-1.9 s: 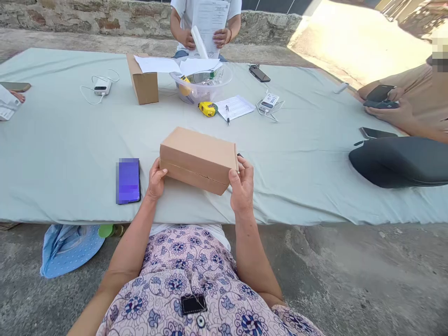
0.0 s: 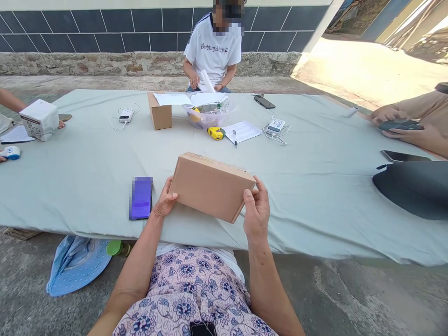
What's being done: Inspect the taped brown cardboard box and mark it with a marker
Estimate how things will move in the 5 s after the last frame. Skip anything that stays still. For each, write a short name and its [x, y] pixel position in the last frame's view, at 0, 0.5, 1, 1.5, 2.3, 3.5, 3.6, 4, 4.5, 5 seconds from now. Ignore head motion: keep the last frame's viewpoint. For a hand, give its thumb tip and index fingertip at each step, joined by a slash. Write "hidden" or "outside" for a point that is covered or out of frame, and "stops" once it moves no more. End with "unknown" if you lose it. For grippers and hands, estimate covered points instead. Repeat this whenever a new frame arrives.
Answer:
taped brown cardboard box: [211, 187] [216, 176] [210, 178] [209, 179] [208, 177] [211, 191] [209, 194] [209, 196] [207, 183] [210, 170]
left hand: [176, 194]/[178, 177] [184, 196]/[181, 174] [183, 189]/[181, 174] [202, 183]/[190, 170] [203, 185]/[186, 169] [177, 194]/[177, 175] [175, 192]/[171, 173] [176, 188]/[173, 178] [182, 190]/[176, 185] [182, 192]/[168, 173]
right hand: [245, 190]/[251, 177] [243, 189]/[252, 182] [229, 190]/[241, 181] [228, 190]/[238, 179] [215, 187]/[228, 173] [246, 191]/[248, 180] [246, 191]/[247, 180] [246, 192]/[240, 182] [235, 193]/[239, 188] [230, 194]/[243, 177]

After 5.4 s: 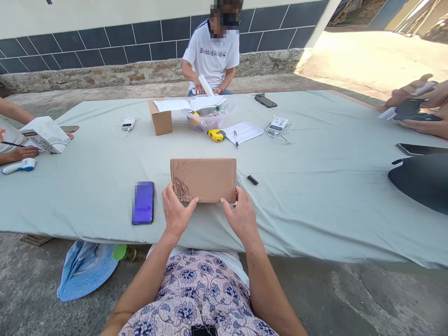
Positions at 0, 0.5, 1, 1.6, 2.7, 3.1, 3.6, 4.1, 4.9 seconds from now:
taped brown cardboard box: [204, 181] [203, 182] [204, 182] [208, 187] [207, 191] [208, 192] [210, 191] [210, 192] [217, 207]
left hand: [194, 199]/[173, 183] [203, 201]/[172, 183] [199, 200]/[171, 183] [181, 195]/[171, 190] [199, 199]/[174, 183] [201, 200]/[174, 183] [198, 198]/[174, 182] [195, 200]/[174, 182] [178, 200]/[172, 187]
right hand: [221, 199]/[230, 187] [211, 200]/[231, 187] [216, 199]/[231, 188] [233, 193]/[243, 183] [212, 199]/[239, 179] [214, 199]/[239, 177] [245, 196]/[244, 182] [247, 198]/[245, 183] [256, 191]/[247, 185]

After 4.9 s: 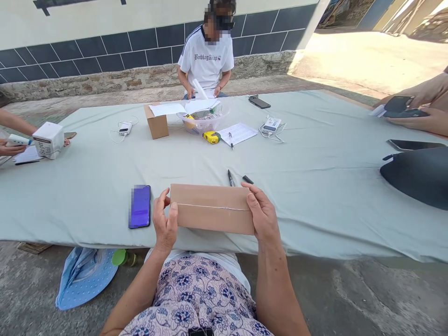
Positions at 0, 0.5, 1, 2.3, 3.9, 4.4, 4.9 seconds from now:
taped brown cardboard box: [211, 208] [201, 191] [204, 190] [204, 184] [199, 185] stops
left hand: [173, 202]/[167, 189] [171, 196]/[165, 200] [184, 203]/[172, 196] [177, 208]/[164, 187] [176, 196]/[167, 193] stops
right hand: [247, 192]/[240, 185] [235, 198]/[234, 200] [220, 199]/[230, 190] [226, 196]/[233, 185] [263, 216]/[238, 211] unknown

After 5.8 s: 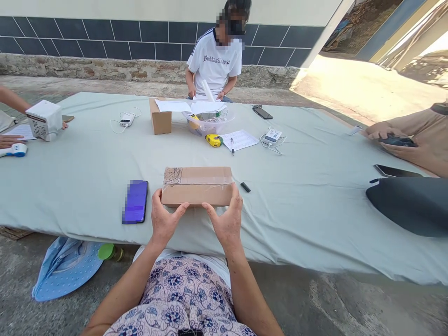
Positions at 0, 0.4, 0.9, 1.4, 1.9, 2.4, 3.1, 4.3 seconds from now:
left hand: [186, 201]/[163, 189] [176, 202]/[165, 188] [181, 204]/[168, 187] [179, 199]/[164, 196] [184, 204]/[164, 184] [171, 203]/[162, 193] [179, 193]/[166, 189] [182, 197]/[164, 187]
right hand: [204, 201]/[232, 182] [235, 196]/[239, 185] [234, 197]/[237, 190] [223, 200]/[229, 192] [225, 199]/[232, 197] [242, 201]/[228, 198] [235, 196]/[230, 194] [224, 199]/[230, 187]

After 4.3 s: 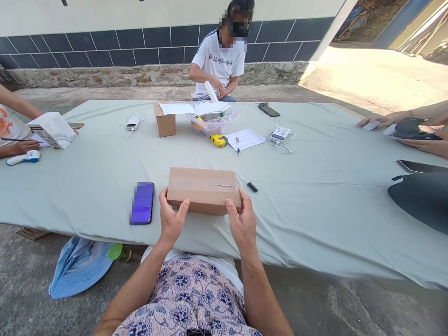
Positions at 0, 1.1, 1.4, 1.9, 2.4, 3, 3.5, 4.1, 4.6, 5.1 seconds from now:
left hand: [187, 198]/[169, 188] [178, 198]/[169, 195] [180, 197]/[169, 188] [183, 201]/[172, 189] [194, 204]/[171, 191] [174, 194]/[167, 186] [185, 199]/[163, 186] stops
right hand: [229, 199]/[236, 187] [237, 200]/[239, 190] [227, 201]/[236, 195] [221, 203]/[241, 189] [211, 203]/[242, 186] [235, 198]/[241, 184] [218, 200]/[236, 185] [224, 200]/[237, 187] [232, 201]/[242, 188] [226, 201]/[235, 189]

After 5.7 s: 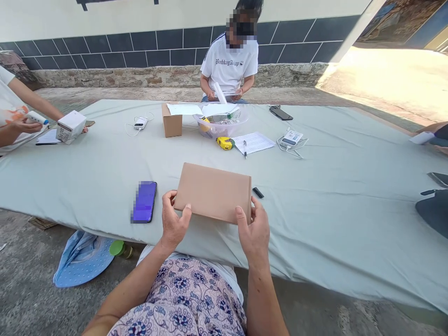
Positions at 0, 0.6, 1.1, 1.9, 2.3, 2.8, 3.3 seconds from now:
taped brown cardboard box: [213, 193] [210, 195] [208, 198] stops
left hand: [187, 205]/[177, 194] [180, 206]/[173, 192] [179, 199]/[172, 188] [190, 206]/[170, 189] [199, 209]/[174, 192] [178, 199]/[170, 188] [179, 205]/[172, 186]
right hand: [237, 206]/[249, 197] [238, 206]/[242, 202] [233, 205]/[247, 191] [220, 209]/[242, 195] [213, 210]/[240, 194] [242, 208]/[245, 197] [239, 208]/[249, 198]

